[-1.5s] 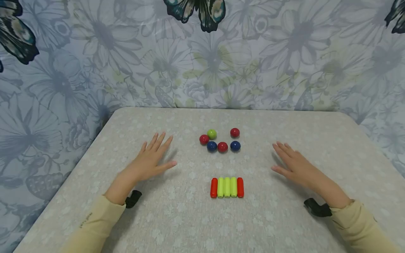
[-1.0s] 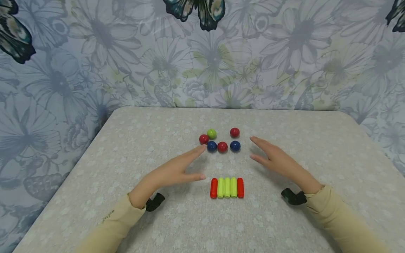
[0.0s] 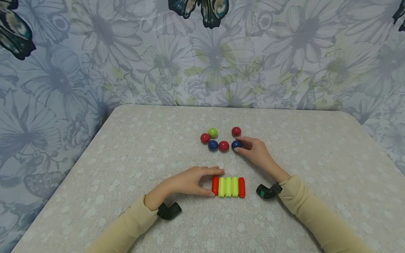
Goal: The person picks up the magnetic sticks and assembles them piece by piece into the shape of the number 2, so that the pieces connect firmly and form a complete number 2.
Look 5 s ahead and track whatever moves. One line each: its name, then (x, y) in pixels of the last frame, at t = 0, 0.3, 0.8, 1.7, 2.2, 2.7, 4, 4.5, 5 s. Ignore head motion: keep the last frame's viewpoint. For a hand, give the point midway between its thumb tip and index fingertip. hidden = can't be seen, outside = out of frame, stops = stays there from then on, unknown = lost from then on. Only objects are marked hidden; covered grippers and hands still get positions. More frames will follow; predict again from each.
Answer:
blue magnetic ball: (237, 145) (239, 148) (246, 158) (241, 158) (246, 161) (249, 163) (251, 160) (249, 157) (246, 154)
blue magnetic ball: (213, 145) (213, 145) (213, 145) (213, 145) (213, 145) (213, 145) (219, 154) (221, 156) (217, 153)
red magnetic stick: (215, 186) (214, 185) (212, 180) (226, 158) (231, 162) (233, 163) (237, 160) (235, 157) (231, 154)
left hand: (214, 183) (213, 184) (205, 179) (219, 159) (223, 164) (217, 147) (215, 155) (217, 156) (214, 154)
right hand: (230, 144) (233, 146) (239, 156) (235, 156) (232, 160) (231, 164) (234, 161) (233, 157) (234, 155)

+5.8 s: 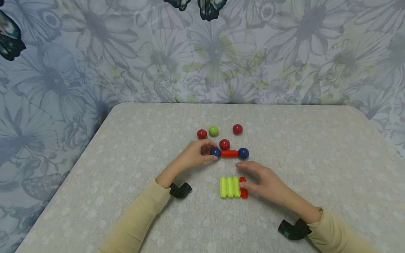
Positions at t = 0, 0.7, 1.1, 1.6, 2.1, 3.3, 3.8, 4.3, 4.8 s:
yellow-green magnetic stick: (237, 187) (238, 187) (245, 174) (249, 165) (248, 165) (247, 166) (247, 165) (247, 161) (246, 161)
red magnetic ball: (225, 145) (225, 145) (225, 145) (225, 145) (225, 145) (224, 145) (228, 142) (248, 172) (251, 175)
left hand: (212, 153) (212, 153) (212, 153) (212, 153) (212, 153) (220, 142) (224, 143) (243, 172) (246, 175)
right hand: (233, 174) (230, 185) (238, 166) (242, 161) stops

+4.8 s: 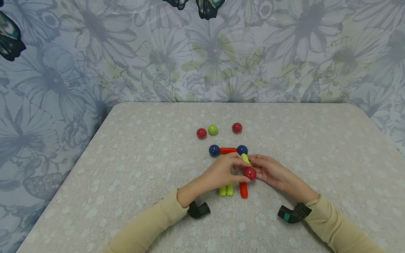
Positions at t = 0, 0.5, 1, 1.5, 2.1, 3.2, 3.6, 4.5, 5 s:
yellow-green magnetic stick: (222, 190) (222, 190) (222, 190) (222, 186) (219, 176) (231, 169) stops
red magnetic ball: (250, 174) (249, 174) (249, 173) (249, 173) (249, 172) (247, 169) stops
left hand: (245, 173) (240, 169) (216, 170) (217, 185) (209, 176) (220, 170) (219, 170) (197, 130) (199, 135)
right hand: (243, 159) (241, 160) (241, 159) (241, 160) (241, 159) (239, 157) (233, 166) stops

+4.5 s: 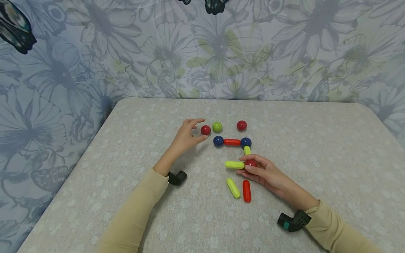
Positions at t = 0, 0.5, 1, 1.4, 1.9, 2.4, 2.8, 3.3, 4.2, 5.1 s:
yellow-green magnetic stick: (234, 188) (234, 188) (234, 188) (234, 188) (234, 188) (234, 188) (234, 188) (231, 189) (220, 184) (217, 179)
red magnetic ball: (206, 131) (204, 133) (216, 160) (218, 164) stops
left hand: (201, 129) (203, 133) (212, 158) (216, 164) stops
right hand: (237, 164) (237, 164) (237, 164) (236, 165) (237, 163) (250, 158) (228, 180) (222, 189) (214, 181) (211, 179)

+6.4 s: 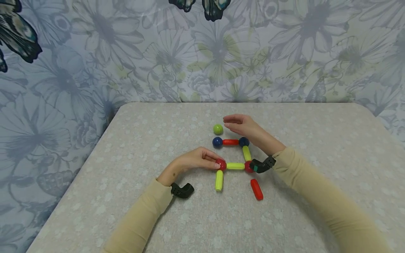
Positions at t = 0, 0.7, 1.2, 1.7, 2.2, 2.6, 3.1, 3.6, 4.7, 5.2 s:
green magnetic ball: (218, 129) (217, 129) (222, 139) (222, 197) (219, 201) (219, 196) (219, 196) (219, 196) stops
right hand: (220, 122) (211, 128) (216, 138) (217, 192) (214, 198) (214, 194) (215, 195) (215, 194) (242, 199) (248, 189)

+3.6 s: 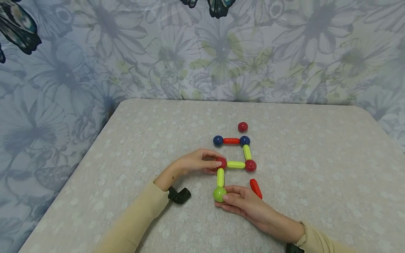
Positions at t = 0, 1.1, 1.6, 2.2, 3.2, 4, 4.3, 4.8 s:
red magnetic stick: (256, 188) (256, 188) (256, 189) (254, 187) (240, 199) (239, 194) stops
left hand: (217, 162) (217, 170) (217, 170) (217, 170) (218, 169) (218, 168) (219, 171) (217, 172)
right hand: (216, 193) (242, 198) (249, 189) (251, 186) (238, 196) (237, 191) stops

